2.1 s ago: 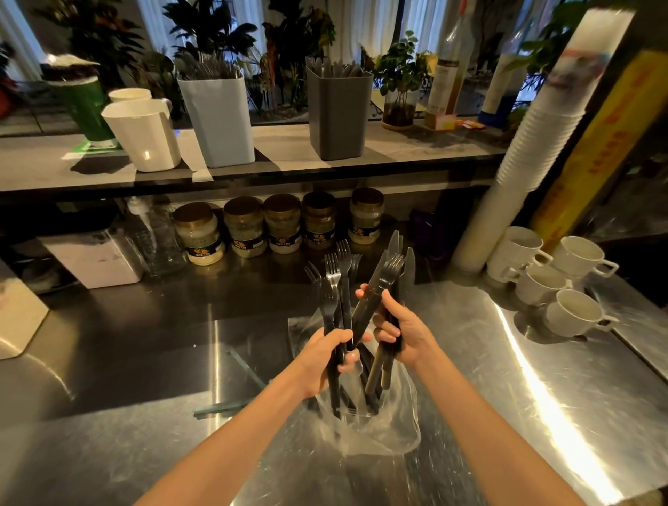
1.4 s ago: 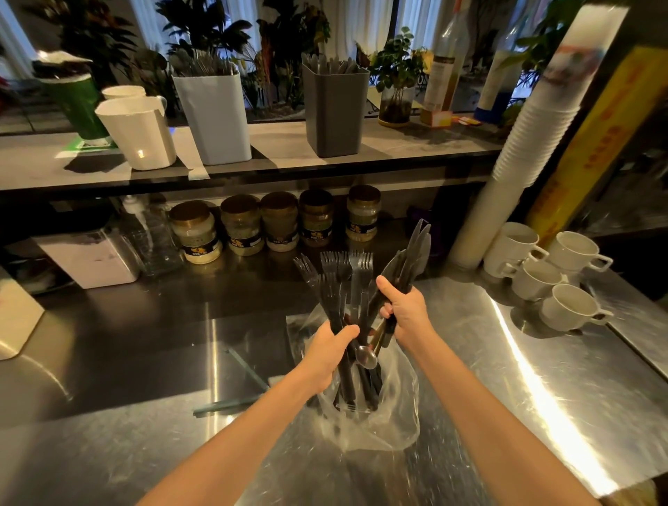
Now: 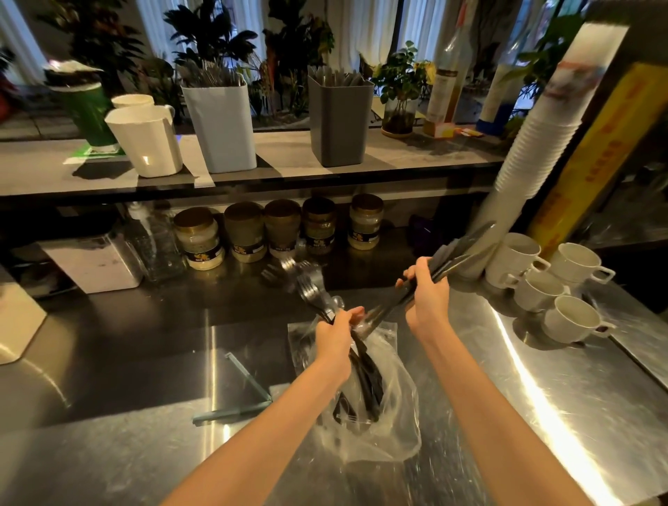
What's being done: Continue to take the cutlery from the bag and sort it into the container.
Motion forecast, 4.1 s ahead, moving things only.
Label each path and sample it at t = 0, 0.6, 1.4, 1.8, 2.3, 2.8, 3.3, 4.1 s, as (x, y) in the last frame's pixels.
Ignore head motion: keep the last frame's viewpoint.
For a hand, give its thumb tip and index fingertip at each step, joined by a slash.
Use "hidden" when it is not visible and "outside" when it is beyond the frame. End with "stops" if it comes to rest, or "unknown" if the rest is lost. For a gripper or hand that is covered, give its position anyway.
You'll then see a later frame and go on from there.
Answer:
bunch of black plastic forks: (322, 306) (325, 297) (304, 289) (309, 281) (301, 222) (312, 134) outside (309, 21)
bunch of black plastic knives: (430, 273) (420, 270) (410, 271) (408, 241) (375, 231) (349, 162) (347, 25) (337, 76)
clear plastic spoon: (337, 305) (342, 295) (316, 282) (326, 287) (329, 285) (340, 200) (338, 36) (313, 74)
left hand: (346, 313)/(350, 319) (358, 303)/(355, 310) (330, 284)/(337, 278) (329, 297)/(342, 300) (320, 253)/(320, 251) (354, 144)/(348, 166) outside (334, 41)/(315, 58)
right hand: (418, 261)/(418, 263) (394, 258)/(394, 267) (377, 260)/(377, 273) (407, 231)/(384, 256) (378, 226)/(360, 251) (360, 180)/(358, 182) (346, 34)/(338, 49) (318, 76)/(322, 82)

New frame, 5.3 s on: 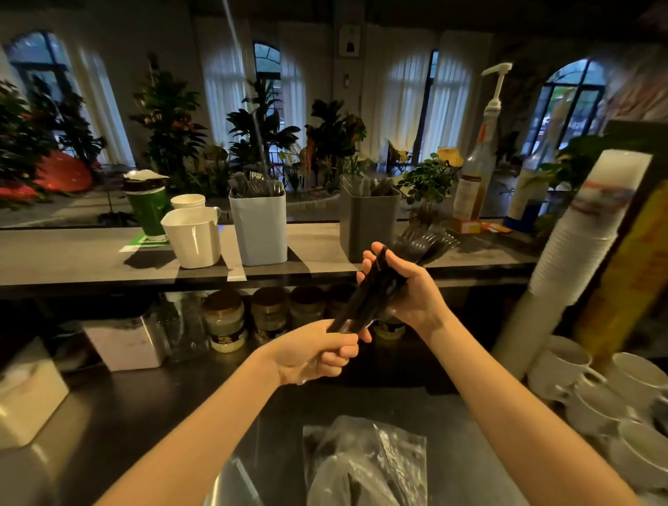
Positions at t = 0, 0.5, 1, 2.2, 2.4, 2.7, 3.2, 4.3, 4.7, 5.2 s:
bunch of black plastic forks: (386, 276) (420, 288) (401, 338) (396, 328) (393, 338) (383, 336) (368, 316) (333, 315) (321, 315) (273, 228)
clear plastic spoon: hidden (318, 327) (332, 333) (315, 389) (319, 380) (326, 371) (322, 346) (326, 364) (305, 348) (258, 262)
left hand: (360, 335)/(369, 341) (317, 337)/(319, 353) (326, 326)/(341, 329) (328, 379)/(348, 380) (337, 366)/(354, 361) (351, 368)/(366, 369) (331, 341)/(355, 361) (347, 307)/(351, 302) (333, 292)/(332, 285) (276, 219)/(286, 224)
right hand: (381, 254)/(369, 246) (422, 260)/(414, 246) (378, 325)/(358, 314) (386, 310)/(380, 288) (384, 310)/(365, 303) (367, 315)/(354, 316) (345, 308)/(343, 307) (328, 346)/(352, 300) (310, 340)/(312, 331) (269, 252)/(269, 244)

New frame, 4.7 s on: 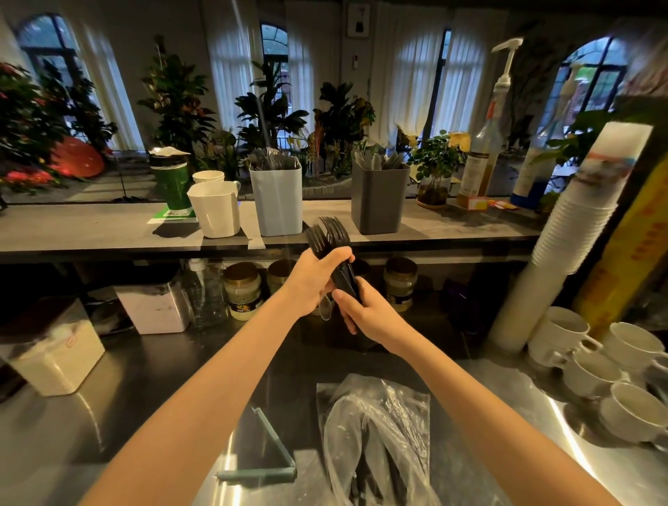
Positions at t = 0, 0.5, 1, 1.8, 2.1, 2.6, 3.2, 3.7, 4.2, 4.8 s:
bunch of black plastic forks: (339, 269) (298, 191) (265, 95) (277, 138) (277, 146) (274, 157) hidden hidden hidden hidden
clear plastic spoon: (325, 300) (283, 224) (245, 98) (266, 128) (265, 133) (242, 119) (227, 122) (220, 156) (205, 171) (205, 188)
left hand: (350, 251)/(348, 246) (299, 185)/(308, 190) (260, 91)/(263, 89) (276, 148)/(273, 146) (273, 154)/(270, 155) (246, 117)/(259, 127) (223, 121)/(236, 133) (216, 153)/(230, 167) (208, 172)/(211, 169) (206, 181)/(201, 180)
right hand: (329, 291)/(331, 286) (293, 214)/(293, 208) (259, 117)/(260, 104) (271, 158)/(281, 149) (270, 158)/(273, 132) (273, 130)/(276, 129) (260, 175)/(264, 182) (220, 143)/(220, 145) (212, 150)/(204, 157) (209, 178)/(213, 175)

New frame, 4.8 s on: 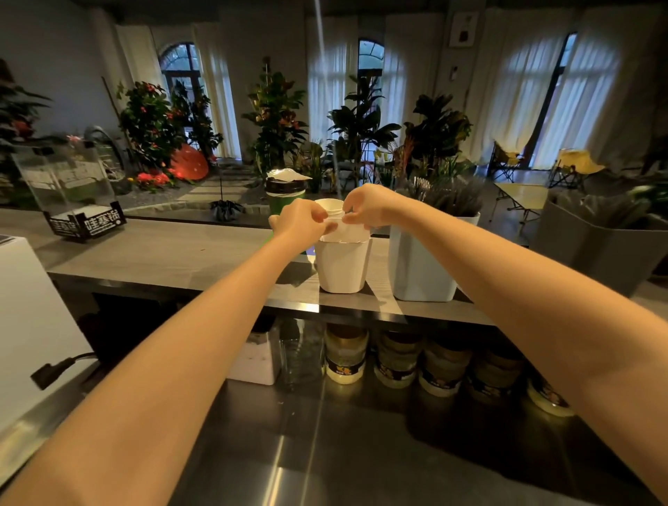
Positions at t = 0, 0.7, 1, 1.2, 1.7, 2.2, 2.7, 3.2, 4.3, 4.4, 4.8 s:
left hand: (336, 219)/(327, 216) (450, 344)/(458, 373) outside outside outside outside outside outside outside outside outside
right hand: (340, 216)/(343, 211) (476, 394)/(468, 393) outside outside outside outside outside outside outside outside outside

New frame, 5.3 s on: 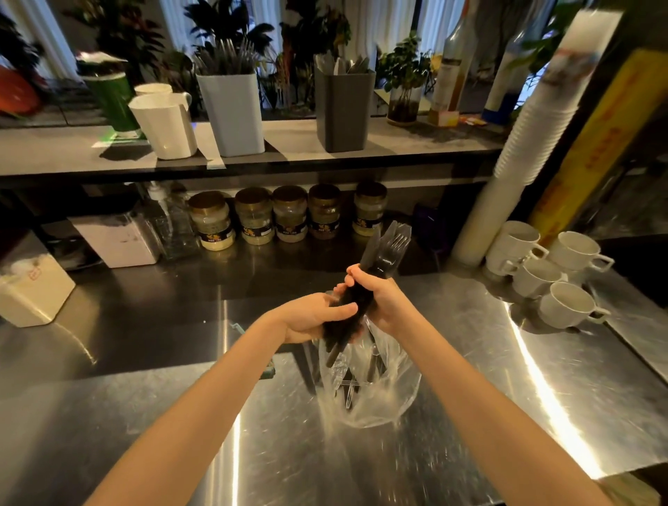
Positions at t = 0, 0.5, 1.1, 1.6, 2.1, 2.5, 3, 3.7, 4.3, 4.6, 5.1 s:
bunch of black plastic knives: (362, 290) (356, 286) (357, 296) (351, 294) (351, 292) (375, 248) (370, 247) (343, 227) (337, 202) (347, 157) (355, 132)
black plastic fork: hidden hidden (307, 269) (321, 281) (323, 272) (310, 289) (320, 277) (316, 245) (311, 214) (317, 164) (321, 143)
left hand: (356, 311)/(364, 319) (356, 248)/(348, 249) (317, 229)/(322, 236) (348, 268)/(347, 264) (350, 258)/(343, 257) (306, 266)/(314, 264) (318, 253)/(327, 252) (360, 202)/(346, 194) (339, 170)/(341, 169) (343, 123)/(344, 128) (347, 103)/(340, 105)
right hand: (348, 271)/(349, 275) (331, 283)/(334, 284) (340, 285)/(335, 279) (336, 288)/(322, 283) (332, 277)/(332, 283) (369, 227)/(374, 232) (352, 236)/(349, 237) (331, 234)/(346, 211) (330, 202)/(317, 219) (336, 160)/(332, 174) (346, 139)/(338, 148)

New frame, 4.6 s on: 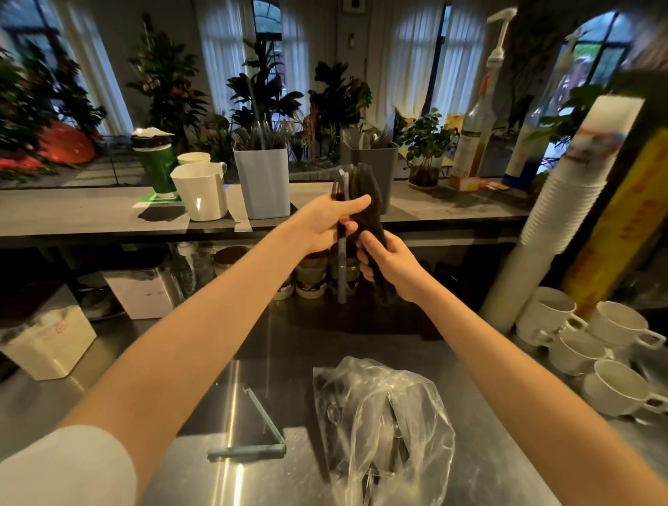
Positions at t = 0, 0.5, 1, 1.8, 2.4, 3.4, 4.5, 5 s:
bunch of black plastic knives: (371, 232) (379, 208) (374, 160) (368, 108) (361, 142) (361, 142) hidden hidden
black plastic fork: (341, 238) (345, 217) (356, 179) (348, 129) (344, 110) (262, 129) hidden hidden
left hand: (368, 201)/(369, 205) (372, 181)/(366, 183) (388, 143)/(370, 150) (377, 93)/(359, 80) (336, 64)/(350, 83) (269, 137)/(262, 113) (327, 202)/(332, 218) (394, 406)/(405, 423)
right hand: (360, 235)/(356, 249) (370, 215)/(362, 223) (376, 177)/(368, 181) (355, 123)/(353, 120) (360, 101)/(363, 104) (273, 136)/(270, 107) (338, 217)/(333, 219) (402, 414)/(401, 429)

